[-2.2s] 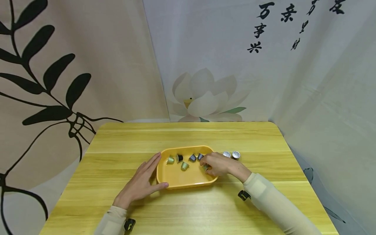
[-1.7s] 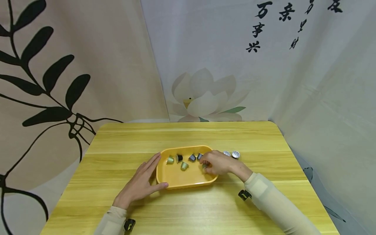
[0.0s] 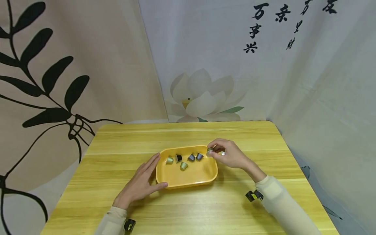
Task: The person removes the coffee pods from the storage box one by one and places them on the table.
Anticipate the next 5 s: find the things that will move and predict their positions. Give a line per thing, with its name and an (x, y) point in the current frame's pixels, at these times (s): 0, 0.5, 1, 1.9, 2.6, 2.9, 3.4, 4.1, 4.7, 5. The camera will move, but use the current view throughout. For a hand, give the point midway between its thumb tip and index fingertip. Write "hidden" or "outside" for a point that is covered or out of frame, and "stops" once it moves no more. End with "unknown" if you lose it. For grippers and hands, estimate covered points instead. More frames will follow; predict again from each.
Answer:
green coffee pod: (210, 151) (215, 149) (219, 147) (230, 143) (241, 143) (245, 145) (246, 150) (245, 154) stops
right hand: (204, 152) (209, 150) (214, 148) (225, 144) (236, 144) (239, 145) (240, 150) (239, 155) stops

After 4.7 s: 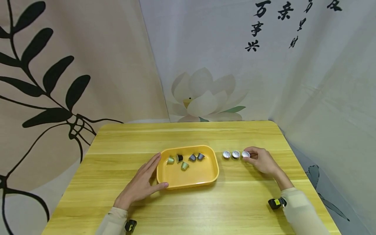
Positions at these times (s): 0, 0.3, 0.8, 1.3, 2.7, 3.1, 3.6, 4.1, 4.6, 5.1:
right hand: (240, 155) (240, 155) (240, 155) (240, 154) (238, 147) (232, 146) (221, 145) (211, 151) (204, 155) (200, 158)

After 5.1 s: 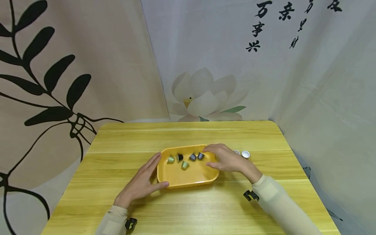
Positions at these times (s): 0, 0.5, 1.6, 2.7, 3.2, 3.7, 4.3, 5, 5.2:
blue-gray coffee pod: (200, 156) (200, 156) (200, 158) (200, 159) (201, 156) (204, 154) (213, 150) (222, 148) (225, 148)
right hand: (200, 157) (197, 158) (195, 160) (195, 160) (196, 159) (199, 156) (207, 153) (217, 149) (220, 149)

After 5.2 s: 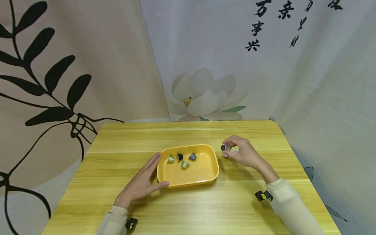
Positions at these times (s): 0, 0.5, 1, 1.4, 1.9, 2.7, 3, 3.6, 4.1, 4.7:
blue-gray coffee pod: (225, 148) (230, 148) (234, 145) (242, 146) (250, 147) (256, 152) (255, 154) stops
right hand: (219, 149) (223, 148) (227, 146) (233, 145) (243, 147) (248, 152) (248, 154) stops

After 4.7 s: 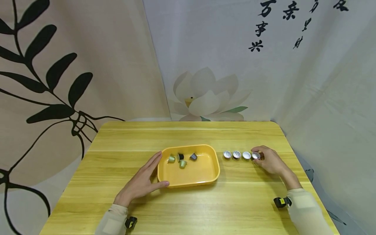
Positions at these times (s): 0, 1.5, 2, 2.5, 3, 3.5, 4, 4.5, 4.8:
right hand: (248, 156) (242, 148) (236, 147) (232, 146) (226, 145) (218, 146) (213, 148) (209, 150) (205, 150)

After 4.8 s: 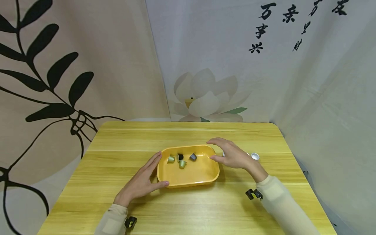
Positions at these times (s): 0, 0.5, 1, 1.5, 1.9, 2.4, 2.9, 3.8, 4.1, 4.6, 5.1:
blue-gray coffee pod: (193, 157) (193, 157) (193, 157) (193, 157) (193, 157) (194, 159) (197, 162) (197, 161) (197, 159) (201, 154) (217, 152)
right hand: (205, 150) (196, 154) (192, 158) (191, 159) (189, 159) (188, 162) (192, 166) (192, 165) (192, 162) (197, 157) (211, 154)

